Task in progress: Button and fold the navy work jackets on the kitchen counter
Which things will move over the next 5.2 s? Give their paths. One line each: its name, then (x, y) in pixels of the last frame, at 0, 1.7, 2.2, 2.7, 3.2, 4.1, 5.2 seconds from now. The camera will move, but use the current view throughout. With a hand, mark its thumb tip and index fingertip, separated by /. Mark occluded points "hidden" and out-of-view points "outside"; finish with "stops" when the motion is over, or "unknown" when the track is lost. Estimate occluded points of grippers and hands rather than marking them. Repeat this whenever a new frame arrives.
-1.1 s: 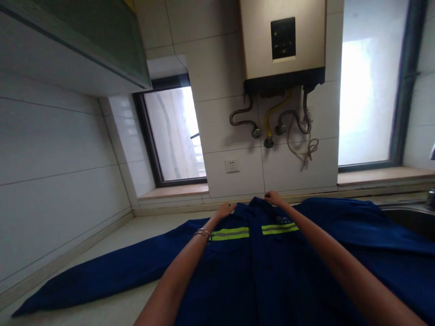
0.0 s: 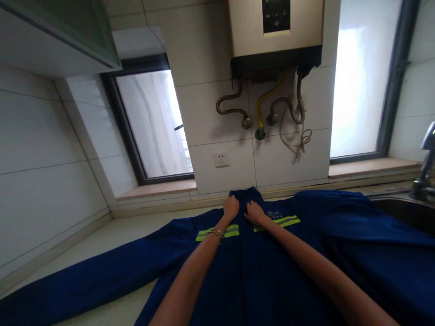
navy work jacket with yellow reflective stripes: (249, 264) (250, 269) (251, 284) (255, 298) (257, 293) (257, 297) (257, 301)
left hand: (237, 200)/(236, 200) (185, 222)/(187, 220) unknown

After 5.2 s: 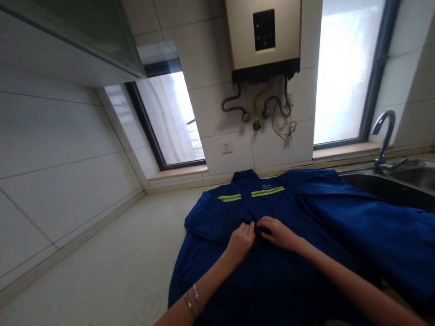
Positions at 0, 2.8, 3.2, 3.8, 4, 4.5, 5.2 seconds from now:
left hand: (253, 234)/(255, 225) (137, 215)/(140, 211) (197, 223)/(202, 221) (247, 234)/(251, 216) (258, 233)/(263, 232) (268, 247)/(271, 237) (271, 248)/(279, 247)
right hand: (264, 233)/(257, 230) (313, 194)/(304, 187) (295, 219)/(291, 220) (279, 226)/(270, 223) (289, 238)/(281, 231) (303, 247)/(284, 243) (297, 254)/(284, 255)

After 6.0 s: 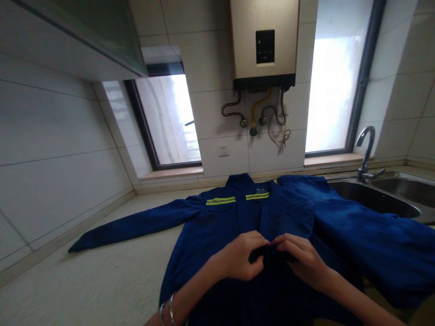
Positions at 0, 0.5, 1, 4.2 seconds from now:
navy work jacket with yellow reflective stripes: (247, 243) (248, 243) (247, 240) (243, 231)
left hand: (264, 261)/(275, 252) (265, 261)/(264, 258) (262, 257)/(262, 255) (184, 220)/(186, 214)
right hand: (289, 253)/(280, 255) (290, 263)/(274, 257) (281, 260)/(269, 249) (303, 171)/(303, 170)

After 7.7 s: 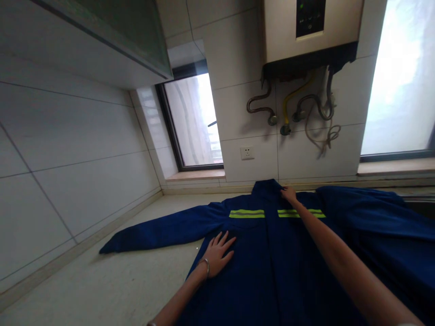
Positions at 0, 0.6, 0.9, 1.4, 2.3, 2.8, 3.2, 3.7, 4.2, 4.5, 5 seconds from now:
navy work jacket with yellow reflective stripes: hidden (277, 274) (279, 276) (280, 272) (284, 282) (287, 283) (287, 286) (290, 290) (290, 286) (290, 285) (290, 289)
left hand: (234, 253)/(236, 237) (237, 248)/(232, 233) (256, 237)/(253, 220) (254, 216)/(256, 213) (251, 219)/(250, 224) (297, 235)/(298, 226) (291, 233)/(291, 234) (292, 235)/(294, 226) (280, 205)/(281, 206) (274, 201)/(275, 200) (272, 190)/(272, 188)

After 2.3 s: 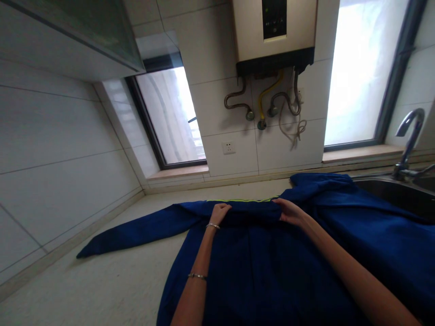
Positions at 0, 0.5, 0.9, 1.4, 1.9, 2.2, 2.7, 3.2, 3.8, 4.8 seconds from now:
left hand: (231, 207)/(230, 211) (266, 214)/(267, 207) (262, 213)/(262, 214) (263, 215)/(265, 208) (253, 192)/(254, 193) (249, 189)/(250, 188) (247, 180)/(247, 178) (246, 177)/(246, 178) (250, 171)/(249, 170) (252, 180)/(252, 181)
right hand: (273, 203)/(271, 204) (275, 199)/(272, 194) (276, 200)/(273, 195) (280, 200)/(281, 199) (269, 205)/(274, 210) (278, 199)/(276, 198) (276, 209)/(281, 209) (275, 209)/(273, 205) (244, 217)/(240, 214) (242, 198)/(243, 192)

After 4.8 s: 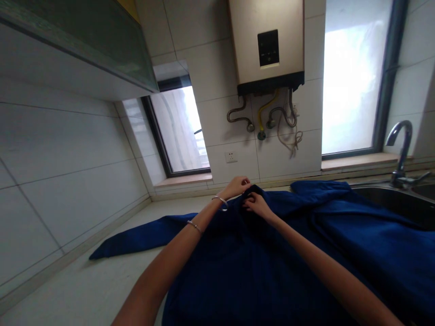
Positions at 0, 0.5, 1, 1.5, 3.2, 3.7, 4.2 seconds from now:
navy work jacket with yellow reflective stripes: (256, 256) (255, 256) (255, 258) (257, 259) (251, 229) (252, 235) (252, 233)
left hand: (251, 186)/(251, 187) (236, 209)/(235, 212) (232, 208)/(236, 207) (242, 208)/(247, 202) (240, 184)/(241, 184) (260, 187)/(259, 191) (260, 177)/(259, 182)
right hand: (243, 203)/(244, 197) (250, 196)/(250, 195) (251, 197)/(251, 194) (255, 201)/(256, 202) (256, 175)/(259, 180) (268, 189)/(269, 192) (268, 180)/(267, 182)

